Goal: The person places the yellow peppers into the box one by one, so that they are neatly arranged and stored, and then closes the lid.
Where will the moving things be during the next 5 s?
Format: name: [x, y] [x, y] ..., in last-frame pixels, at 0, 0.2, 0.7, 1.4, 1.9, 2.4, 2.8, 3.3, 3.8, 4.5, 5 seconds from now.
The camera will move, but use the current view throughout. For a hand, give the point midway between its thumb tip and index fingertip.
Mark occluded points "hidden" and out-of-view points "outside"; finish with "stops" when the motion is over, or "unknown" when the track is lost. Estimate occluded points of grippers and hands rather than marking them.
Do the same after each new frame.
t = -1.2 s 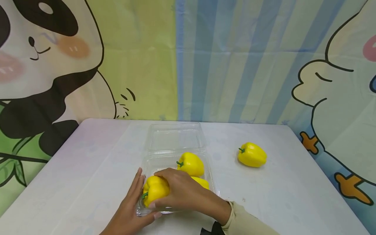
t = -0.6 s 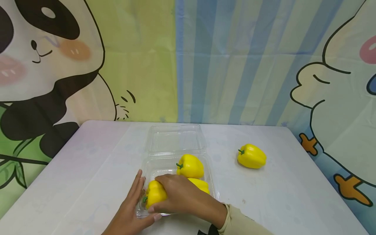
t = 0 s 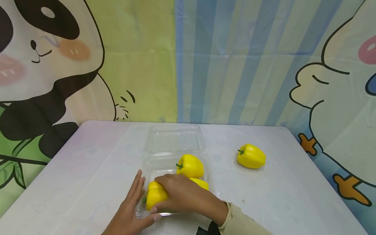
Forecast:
right hand: [151, 197] [152, 197] [152, 196] [152, 196] [152, 196] [153, 191] [155, 187] [164, 178] [177, 178] [206, 169] [218, 165]

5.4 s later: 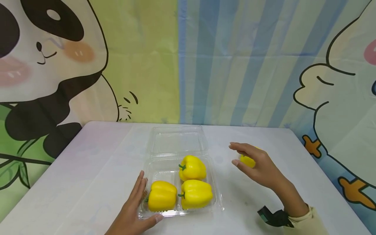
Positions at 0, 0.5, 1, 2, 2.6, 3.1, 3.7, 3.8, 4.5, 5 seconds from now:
right hand: [232, 155] [237, 152] [244, 148] [254, 145] [254, 147] [253, 150] [252, 153] [252, 153] [252, 152] [249, 149]

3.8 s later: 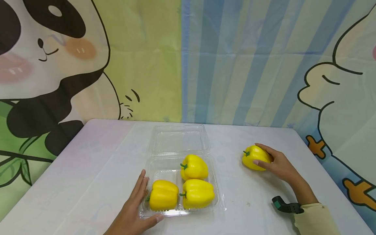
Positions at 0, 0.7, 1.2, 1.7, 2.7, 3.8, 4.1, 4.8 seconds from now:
yellow bell pepper: [257, 158] [256, 157] [253, 153] [240, 155] [220, 159] [200, 162] [195, 163] [183, 167]
right hand: [255, 153] [255, 152] [251, 149] [241, 149] [218, 156] [200, 159] [194, 160] [183, 164]

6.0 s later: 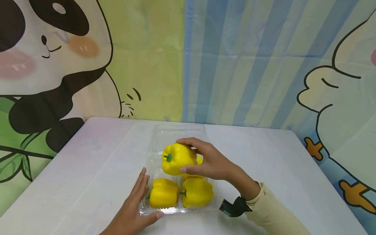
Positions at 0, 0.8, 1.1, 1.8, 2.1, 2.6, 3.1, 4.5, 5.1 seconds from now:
yellow bell pepper: [179, 159] [170, 163] [167, 163] [165, 164] [166, 164] [166, 165] [166, 168] stops
right hand: [177, 156] [166, 160] [163, 161] [160, 162] [161, 162] [159, 161] [160, 166] [168, 167] [168, 165]

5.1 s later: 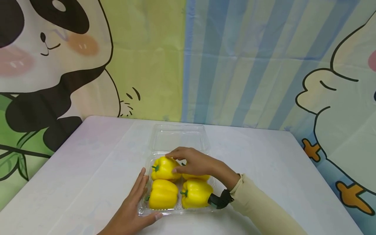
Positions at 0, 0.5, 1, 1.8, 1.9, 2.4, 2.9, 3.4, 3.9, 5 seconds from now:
right hand: [167, 165] [171, 161] [189, 150] [205, 141] [205, 142] [206, 142] [206, 144] [206, 144] [206, 143] [210, 137]

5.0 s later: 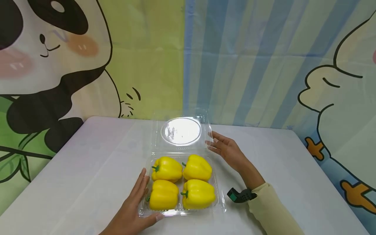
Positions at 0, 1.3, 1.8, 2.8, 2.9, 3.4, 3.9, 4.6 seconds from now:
clear plastic box's hinged lid: [182, 131] [183, 128] [182, 132] [182, 138] [182, 138] [180, 144] [180, 154] [180, 164]
right hand: [211, 137] [217, 127] [220, 127] [218, 134] [218, 134] [216, 138] [217, 148] [219, 161]

